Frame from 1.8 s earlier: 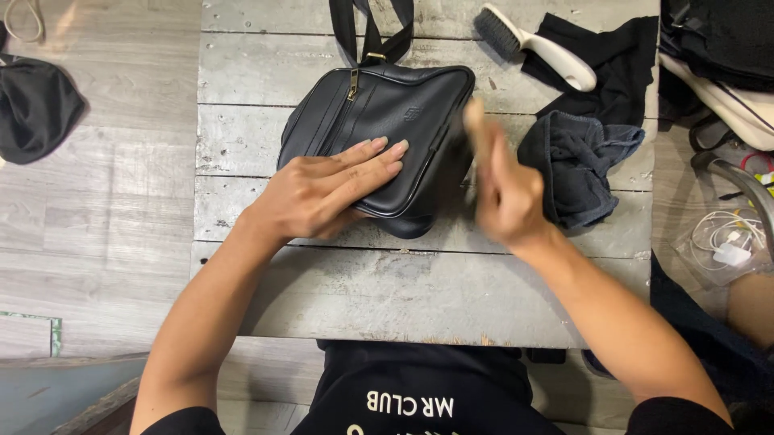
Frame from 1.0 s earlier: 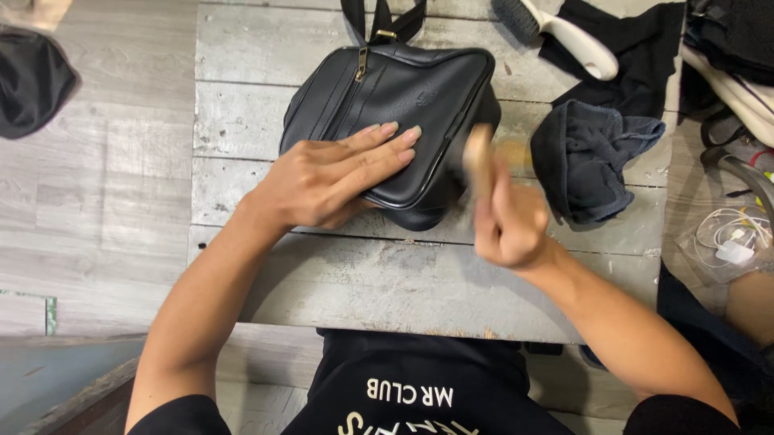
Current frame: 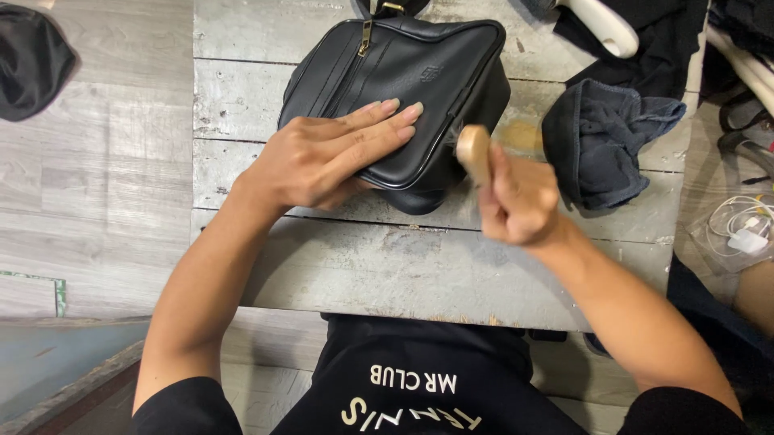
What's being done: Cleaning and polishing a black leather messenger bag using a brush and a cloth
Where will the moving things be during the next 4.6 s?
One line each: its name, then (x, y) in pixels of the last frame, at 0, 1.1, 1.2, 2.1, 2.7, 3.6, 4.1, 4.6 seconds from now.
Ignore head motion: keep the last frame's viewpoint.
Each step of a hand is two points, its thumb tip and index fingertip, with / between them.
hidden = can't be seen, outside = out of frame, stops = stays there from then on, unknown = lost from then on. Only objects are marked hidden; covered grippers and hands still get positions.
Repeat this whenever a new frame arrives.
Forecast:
wooden bristle brush: (476, 160) (515, 83) (508, 90) (510, 81) (484, 123) (447, 189) (508, 92) (488, 111)
right hand: (494, 174)/(500, 158) (525, 115)/(541, 76) (511, 130)/(530, 90) (518, 121)/(540, 79) (497, 155)/(507, 121) (459, 204)/(466, 184) (515, 122)/(535, 89) (502, 135)/(496, 100)

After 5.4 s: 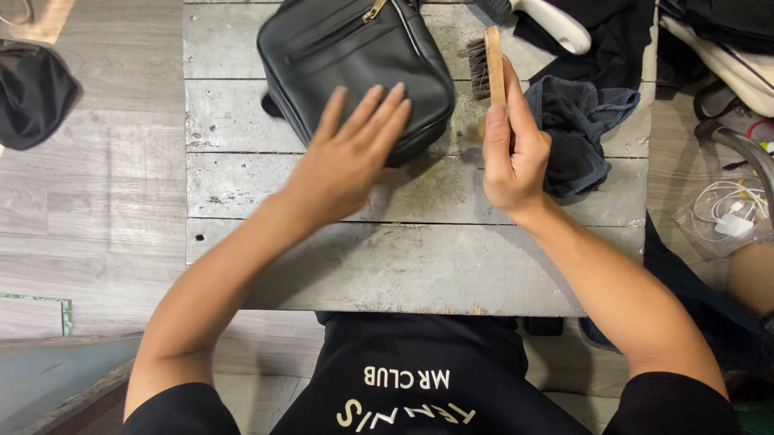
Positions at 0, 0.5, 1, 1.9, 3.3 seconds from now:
wooden bristle brush: (492, 75) (458, 109) (452, 111) (467, 77) (459, 90)
left hand: (363, 161)/(405, 106) (395, 127)/(377, 92) (383, 139)/(384, 99) (370, 159)/(375, 121) (384, 168)/(381, 127)
right hand: (497, 113)/(508, 67) (472, 144)/(477, 106) (473, 157)/(474, 115) (485, 108)/(484, 74) (471, 128)/(475, 86)

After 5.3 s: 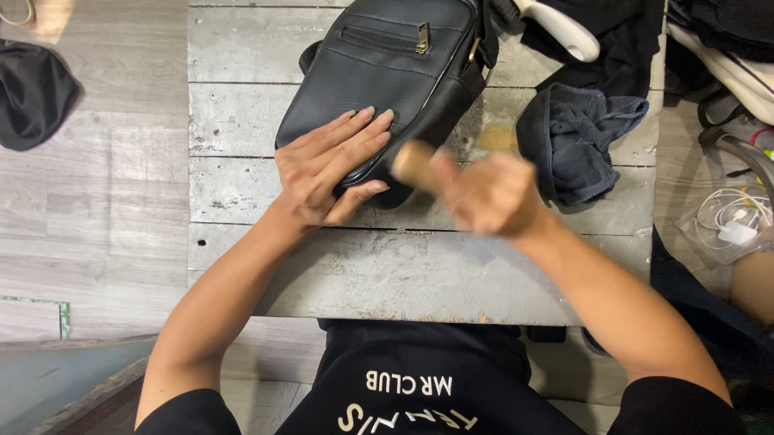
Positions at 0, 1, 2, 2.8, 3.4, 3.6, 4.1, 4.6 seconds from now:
black leather messenger bag: (381, 91) (351, 66) (374, 77) (374, 86) (375, 93) (374, 91) (353, 83) (311, 96)
wooden bristle brush: (423, 169) (485, 117) (495, 126) stops
dark blue-grey cloth: (578, 139) (578, 139) (434, 177) (433, 182) (472, 127) (431, 208) (564, 133) (600, 128)
left hand: (380, 183)/(386, 135) (391, 162)/(382, 118) (411, 175)/(395, 122) (415, 195)/(405, 139) (418, 201)/(409, 153) (408, 198)/(401, 154) (445, 168)/(392, 166) (366, 183)/(332, 171)
right hand: (456, 182)/(453, 152) (490, 141)/(497, 126) (450, 171)/(464, 146) (441, 160)/(452, 161) (476, 103)/(488, 111) (433, 177)/(441, 176) (564, 92)/(588, 88) (470, 170)/(516, 168)

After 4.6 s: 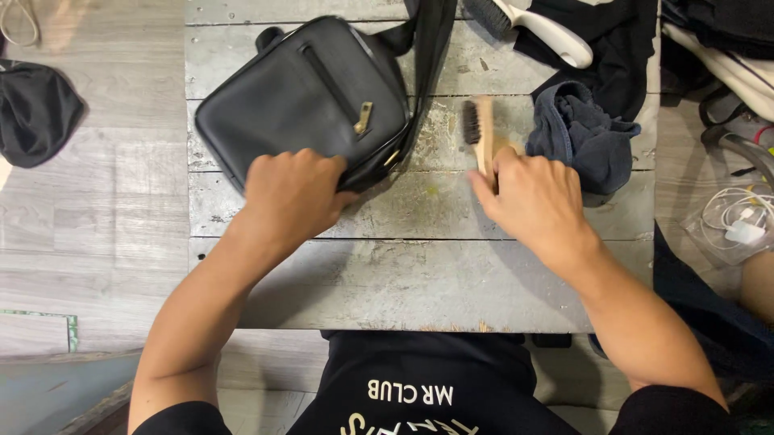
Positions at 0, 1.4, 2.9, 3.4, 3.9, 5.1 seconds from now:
black leather messenger bag: (305, 111) (282, 106) (384, 124) (377, 129) (373, 126) (376, 118)
wooden bristle brush: (483, 139) (468, 107) (553, 117) (527, 158) (514, 151) (514, 124)
left hand: (361, 195)/(327, 184) (415, 130)/(396, 105) (447, 248)/(419, 131) (402, 190)/(408, 155) (444, 205)/(406, 192) (430, 192)/(406, 194)
right hand: (464, 180)/(510, 177) (477, 145)/(482, 138) (486, 157)/(519, 172) (467, 188)/(505, 210) (464, 186)/(516, 210) (468, 183)/(499, 188)

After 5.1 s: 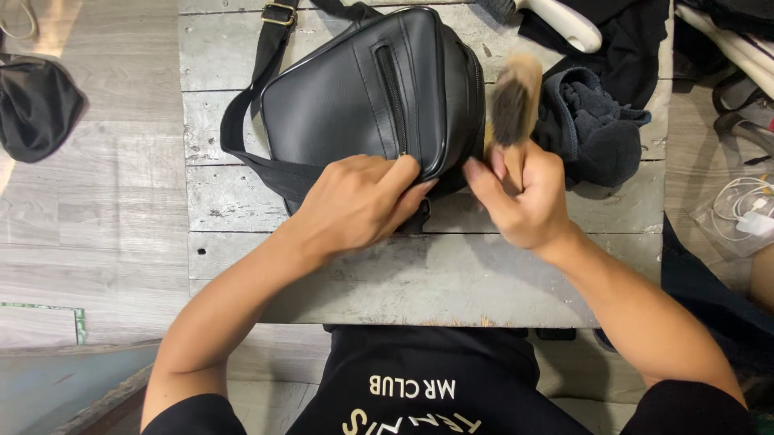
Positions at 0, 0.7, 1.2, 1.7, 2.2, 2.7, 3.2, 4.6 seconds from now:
black leather messenger bag: (369, 109) (355, 115) (357, 120) (355, 129) (356, 133) (347, 156) (343, 149) (360, 102)
wooden bristle brush: (513, 115) (478, 136) (482, 115) (480, 96) (466, 141) (491, 82) (488, 85) (491, 117)
left hand: (427, 186)/(402, 189) (398, 175)/(381, 185) (393, 186)/(379, 195) (386, 206)/(372, 206) (382, 219)/(363, 212) (388, 247)/(365, 240) (448, 188)/(410, 191) (445, 170)/(432, 167)
right hand: (467, 176)/(499, 181) (485, 174)/(476, 138) (489, 169)/(491, 127) (496, 150)/(493, 110) (494, 165)/(487, 128) (509, 118)/(510, 79) (508, 120)/(506, 80) (510, 147)/(518, 103)

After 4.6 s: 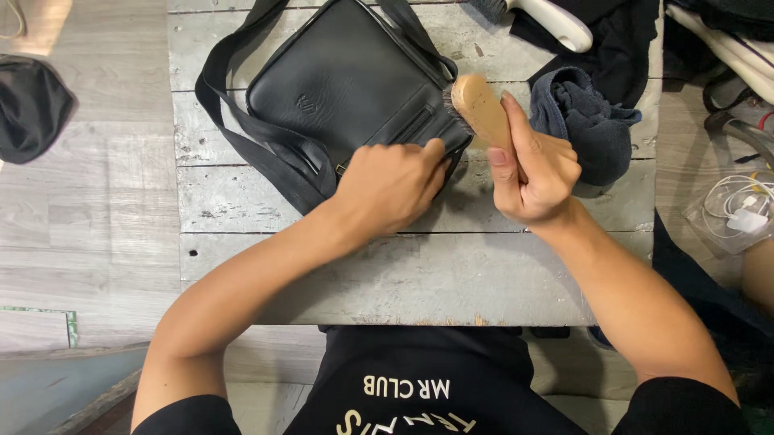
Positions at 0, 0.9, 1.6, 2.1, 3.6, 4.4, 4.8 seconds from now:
black leather messenger bag: (353, 103) (340, 106) (336, 105) (332, 119) (330, 116) (337, 121) (321, 109)
wooden bristle brush: (484, 116) (413, 210) (394, 225) (543, 142) (404, 207) (470, 103) (470, 97)
left hand: (438, 170)/(426, 167) (387, 180)/(372, 198) (387, 168)/(372, 192) (400, 216)/(377, 209) (347, 189)/(348, 213) (430, 208)/(403, 203) (437, 163)/(412, 160)
right hand: (503, 146)/(510, 102) (441, 196)/(423, 184) (431, 213)/(405, 202) (505, 199)/(509, 152) (427, 208)/(406, 195) (484, 127)/(482, 101) (476, 128)/(476, 101)

